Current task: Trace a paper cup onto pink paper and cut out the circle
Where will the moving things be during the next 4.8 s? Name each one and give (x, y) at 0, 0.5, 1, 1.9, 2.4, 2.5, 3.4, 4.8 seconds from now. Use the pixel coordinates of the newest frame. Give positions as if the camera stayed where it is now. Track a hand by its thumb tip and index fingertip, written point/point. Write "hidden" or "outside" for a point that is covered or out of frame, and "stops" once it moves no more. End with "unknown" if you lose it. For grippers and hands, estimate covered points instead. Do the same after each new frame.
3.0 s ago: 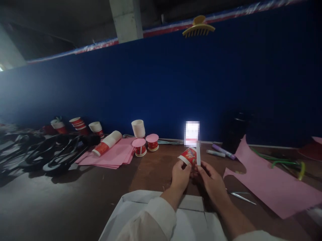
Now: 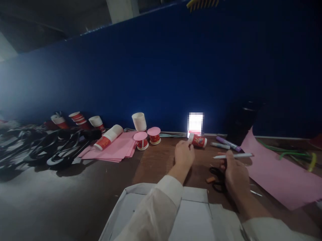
red patterned paper cup: (198, 141) (195, 140) (194, 147) (210, 154) (206, 152) (208, 152) (207, 151) (194, 148)
white marker with orange end: (234, 156) (232, 155) (229, 161) (236, 164) (229, 161) (228, 160) (232, 163) (217, 172)
left hand: (191, 147)/(193, 145) (191, 145)/(192, 146) (197, 155)/(196, 158) (205, 161)/(205, 160) (206, 162)/(206, 160) (204, 160)/(206, 161) (206, 161)/(208, 160) (196, 155)/(197, 157)
right hand: (227, 148)/(217, 155) (224, 148)/(216, 151) (216, 151)/(216, 148) (216, 150)/(211, 150) unknown

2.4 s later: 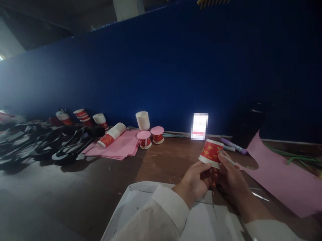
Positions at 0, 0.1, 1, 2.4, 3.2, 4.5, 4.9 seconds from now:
red patterned paper cup: (212, 153) (214, 153) (213, 152) (198, 149) (200, 149) hidden hidden
white marker with orange end: (235, 163) (234, 163) (239, 166) (223, 174) (224, 171) stops
left hand: (210, 164)/(210, 162) (208, 162)/(210, 162) (211, 162)/(213, 162) (200, 156)/(201, 158) (207, 157)/(205, 162) unknown

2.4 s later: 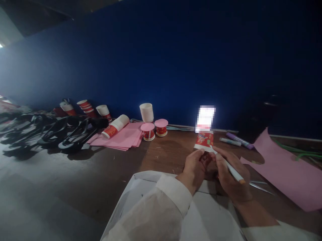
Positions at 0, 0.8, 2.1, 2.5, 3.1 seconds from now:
left hand: (205, 149)/(206, 151) (213, 150)/(210, 155) unknown

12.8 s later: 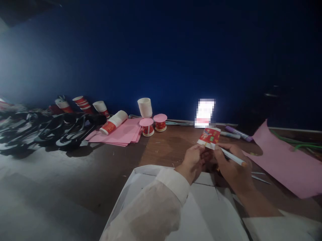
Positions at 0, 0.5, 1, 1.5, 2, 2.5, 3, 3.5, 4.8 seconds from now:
white marker with orange end: (231, 156) (232, 155) (232, 156) (232, 156) (233, 156) (233, 155) (233, 155) (234, 155) (244, 147)
left hand: (206, 145)/(208, 146) (206, 145)/(207, 145) (205, 145)/(207, 145) (203, 145)/(206, 144) (202, 145)/(206, 143) (202, 145)/(205, 143) (200, 144)/(203, 143) (200, 144)/(203, 142) (210, 147)/(210, 146)
right hand: (217, 147)/(217, 146) (217, 147)/(217, 146) (218, 147)/(218, 146) (218, 147)/(218, 146) (219, 147)/(218, 146) (218, 147)/(218, 146) (219, 147)/(219, 146) (220, 146)/(220, 146) (236, 140)/(235, 134)

